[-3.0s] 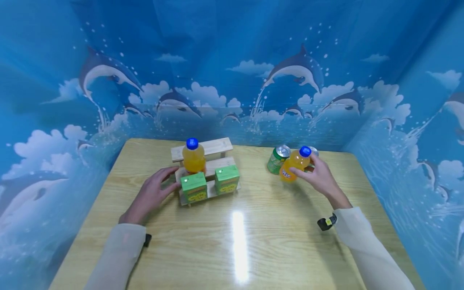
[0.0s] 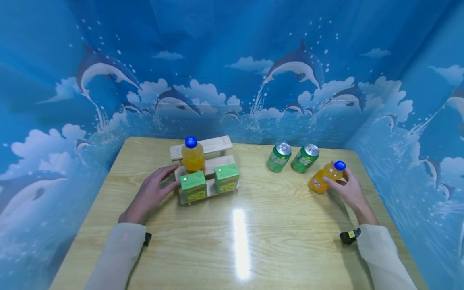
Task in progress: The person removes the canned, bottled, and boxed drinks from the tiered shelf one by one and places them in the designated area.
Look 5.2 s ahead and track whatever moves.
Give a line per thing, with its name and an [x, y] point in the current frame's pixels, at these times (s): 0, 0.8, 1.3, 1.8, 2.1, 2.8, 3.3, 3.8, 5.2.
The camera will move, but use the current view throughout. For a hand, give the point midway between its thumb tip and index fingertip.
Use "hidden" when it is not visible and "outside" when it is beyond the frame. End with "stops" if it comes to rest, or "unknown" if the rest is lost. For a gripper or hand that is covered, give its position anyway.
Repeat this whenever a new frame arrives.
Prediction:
right hand: [328, 169] [331, 153] [317, 144] [297, 139] [284, 139] [257, 139] [246, 141] [233, 143] [198, 150]

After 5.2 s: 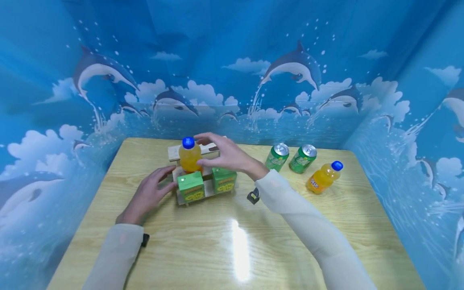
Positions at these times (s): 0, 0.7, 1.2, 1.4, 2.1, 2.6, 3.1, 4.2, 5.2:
orange soda bottle with blue cap: [191, 156] [190, 156] [190, 156] [190, 156] [192, 153] [201, 147] [212, 142] [246, 143] [268, 152]
right hand: [195, 150] [187, 153] [186, 154] [186, 154] [188, 149] [196, 141] [208, 134] [244, 135] [267, 143]

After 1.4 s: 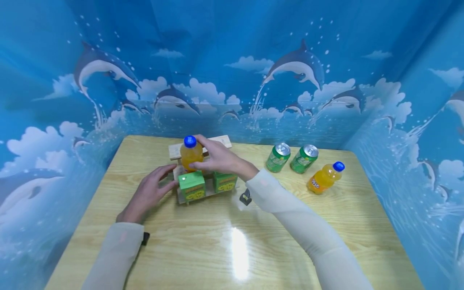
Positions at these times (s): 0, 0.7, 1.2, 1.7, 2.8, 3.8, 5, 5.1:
orange soda bottle with blue cap: [191, 155] [193, 152] [203, 146] [214, 141] [247, 142] [269, 152] [287, 165] [289, 166]
right hand: [187, 153] [189, 147] [198, 140] [210, 133] [246, 134] [269, 143] [287, 157] [288, 158]

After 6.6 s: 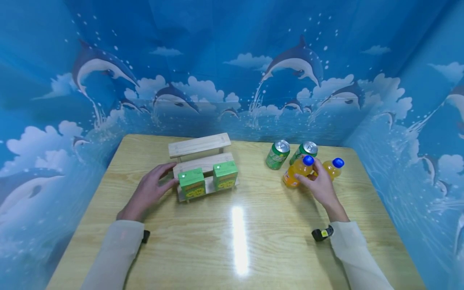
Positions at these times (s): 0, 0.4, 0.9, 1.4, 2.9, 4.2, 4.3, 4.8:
right hand: [299, 164] [300, 164] [302, 158] [302, 147] [242, 159] [226, 168] stops

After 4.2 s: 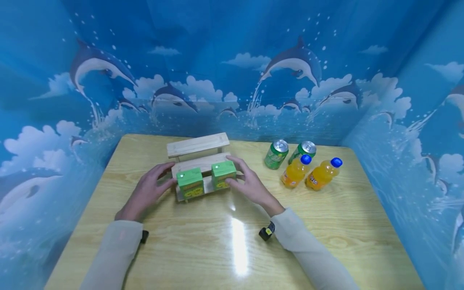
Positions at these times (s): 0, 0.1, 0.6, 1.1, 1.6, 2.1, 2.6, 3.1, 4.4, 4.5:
green drink carton: [223, 175] [223, 175] [223, 175] [225, 175] [236, 174] [248, 175] [260, 179] [269, 182] [297, 190] [301, 191]
right hand: [225, 168] [225, 168] [226, 167] [228, 167] [240, 166] [252, 168] [264, 172] [275, 175] [305, 184] [308, 184]

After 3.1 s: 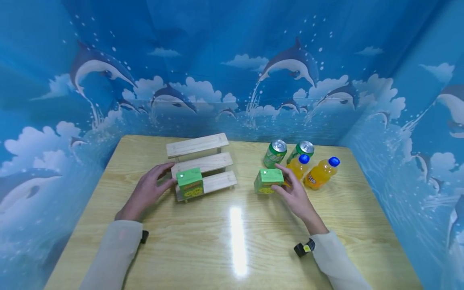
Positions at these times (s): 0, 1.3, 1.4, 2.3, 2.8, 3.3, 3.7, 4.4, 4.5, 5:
green drink carton: [268, 181] [296, 189] [299, 190] [316, 196] stops
right hand: [274, 174] [303, 183] [307, 184] [323, 190] [324, 192] [324, 193] [325, 192] [325, 187] [324, 186] [315, 181]

